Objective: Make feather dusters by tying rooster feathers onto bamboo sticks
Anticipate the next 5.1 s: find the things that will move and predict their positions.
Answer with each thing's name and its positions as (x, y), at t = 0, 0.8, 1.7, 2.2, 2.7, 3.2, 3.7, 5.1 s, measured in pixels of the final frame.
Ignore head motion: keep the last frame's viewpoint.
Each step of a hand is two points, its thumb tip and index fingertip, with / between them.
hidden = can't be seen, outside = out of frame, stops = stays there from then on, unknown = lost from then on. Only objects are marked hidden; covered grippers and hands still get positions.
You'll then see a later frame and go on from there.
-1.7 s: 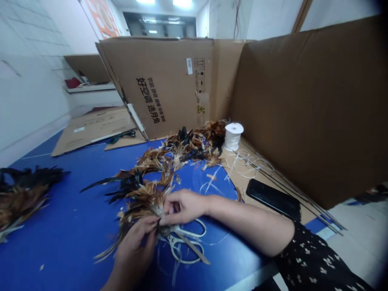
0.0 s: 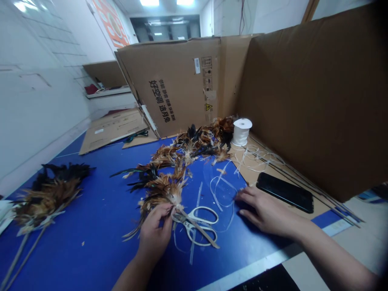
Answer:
rooster feather duster on bamboo stick: (164, 192) (161, 193) (155, 192) (148, 197) (147, 196) (149, 194) (150, 195) (146, 198)
left hand: (172, 212)/(171, 213) (166, 213)/(167, 214) (163, 213)/(164, 214) (161, 213)/(164, 215) stops
right hand: (243, 210)/(236, 204) (200, 199)/(197, 198) (177, 188)/(180, 185) (165, 206)/(162, 206) (160, 204)/(162, 209) (164, 194)/(170, 194) (163, 202)/(171, 201) (161, 200)/(163, 204)

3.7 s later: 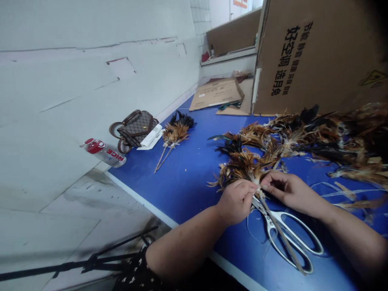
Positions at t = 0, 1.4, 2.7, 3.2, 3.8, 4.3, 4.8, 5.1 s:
rooster feather duster on bamboo stick: (246, 170) (244, 171) (252, 169) (252, 167) (255, 164) (260, 169) (265, 173) (256, 178)
white binding string: hidden hidden (246, 186) (242, 181) (252, 186) (261, 195) (266, 190) (266, 195)
left hand: (252, 191)/(257, 196) (253, 193)/(256, 197) (241, 174)/(233, 178) (237, 171)/(228, 177) (249, 179)/(248, 183) (257, 197)/(254, 186) (269, 196)/(256, 195) (270, 205)/(255, 199)
right hand: (260, 186)/(263, 189) (263, 185)/(259, 187) (265, 186)/(266, 194) (266, 186)/(266, 195) (258, 190)/(254, 187) (268, 187)/(264, 192) (272, 189)/(268, 196) (275, 186)/(271, 194)

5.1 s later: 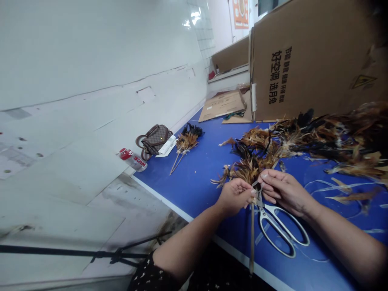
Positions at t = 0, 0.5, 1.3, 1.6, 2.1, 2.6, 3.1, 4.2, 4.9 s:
rooster feather duster on bamboo stick: (249, 171) (247, 173) (248, 175) (249, 174) (248, 172) (247, 173) (247, 172) (247, 175) (247, 179)
white binding string: (256, 184) (258, 184) (269, 194) (256, 196) (250, 196) (251, 194) (250, 195) (252, 199) (250, 201)
left hand: (260, 192)/(250, 190) (255, 198)/(255, 196) (253, 196)/(252, 196) (254, 198)/(253, 200) (251, 191)/(250, 195) (253, 189)/(252, 192) (253, 188)/(252, 193) (255, 198)/(252, 193) (254, 198)/(249, 200)

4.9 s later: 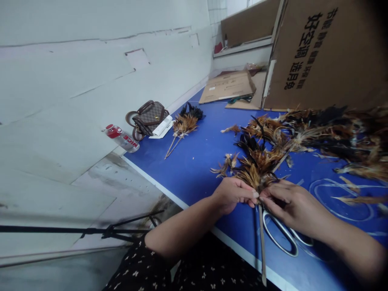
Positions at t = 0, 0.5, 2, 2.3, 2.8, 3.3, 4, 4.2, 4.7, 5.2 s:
rooster feather duster on bamboo stick: (256, 173) (257, 173) (265, 171) (263, 172) (261, 168) (269, 154) outside outside (377, 60) (383, 62)
white binding string: (257, 196) (259, 198) (269, 205) (267, 198) (265, 191) (283, 187) (348, 194) (338, 190) (319, 178) (316, 183)
left hand: (264, 195)/(255, 195) (263, 200)/(255, 196) (260, 207)/(268, 206) (257, 206)/(264, 203) (258, 195)/(260, 197) (291, 186)/(286, 187) outside/(350, 132) outside/(368, 113) (375, 101)/(343, 121) (377, 105)/(336, 126)
right hand: (262, 200)/(261, 202) (268, 200)/(260, 195) (272, 199)/(273, 203) (274, 192)/(277, 197) (276, 187)/(277, 190) (294, 194)/(291, 192) outside/(382, 162) outside (355, 115)/(354, 113) (356, 115)/(350, 119)

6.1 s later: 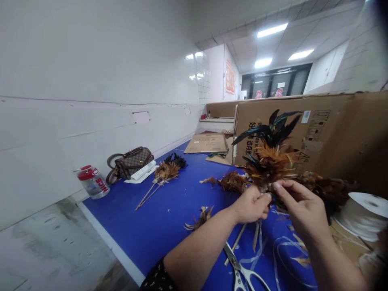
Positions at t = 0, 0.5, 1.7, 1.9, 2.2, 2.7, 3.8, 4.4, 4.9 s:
rooster feather duster on bamboo stick: (272, 164) (266, 167) (273, 168) (269, 166) (264, 164) (275, 167) (264, 164) (265, 163) (255, 163)
white binding string: (261, 238) (260, 240) (260, 239) (261, 239) (258, 239) (255, 246) (253, 239) (256, 240) (262, 242)
left hand: (283, 197)/(272, 195) (269, 190)/(267, 202) (280, 196)/(274, 204) (279, 196)/(272, 199) (272, 189)/(270, 190) (280, 197)/(275, 190) (262, 181)/(260, 191) (262, 186)/(260, 191) (262, 186)/(265, 187)
right hand: (275, 187)/(277, 185) (273, 190)/(270, 185) (271, 195)/(271, 193) (271, 192)/(272, 189) (273, 188)/(274, 185) (273, 186)/(274, 183) (277, 182)/(277, 185) (264, 192)/(267, 184) (271, 187)/(270, 183)

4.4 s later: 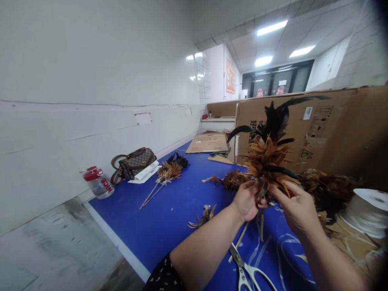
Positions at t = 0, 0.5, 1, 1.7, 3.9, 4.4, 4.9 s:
rooster feather duster on bamboo stick: (267, 160) (257, 160) (271, 163) (273, 165) (221, 140) (236, 148) (240, 145)
silver scissors: (243, 267) (243, 267) (243, 267) (243, 267) (243, 267) (244, 251) (245, 235)
white binding string: (259, 236) (265, 237) (260, 238) (252, 235) (271, 178) (256, 202) (263, 201)
left hand: (264, 182)/(263, 188) (264, 182)/(267, 183) (268, 184)/(267, 192) (270, 186)/(265, 192) (221, 162)/(216, 157) (224, 168)/(221, 166) (229, 167)/(225, 163)
right hand: (266, 188)/(269, 181) (273, 183)/(273, 180) (271, 182)/(273, 184) (269, 186)/(269, 186) unknown

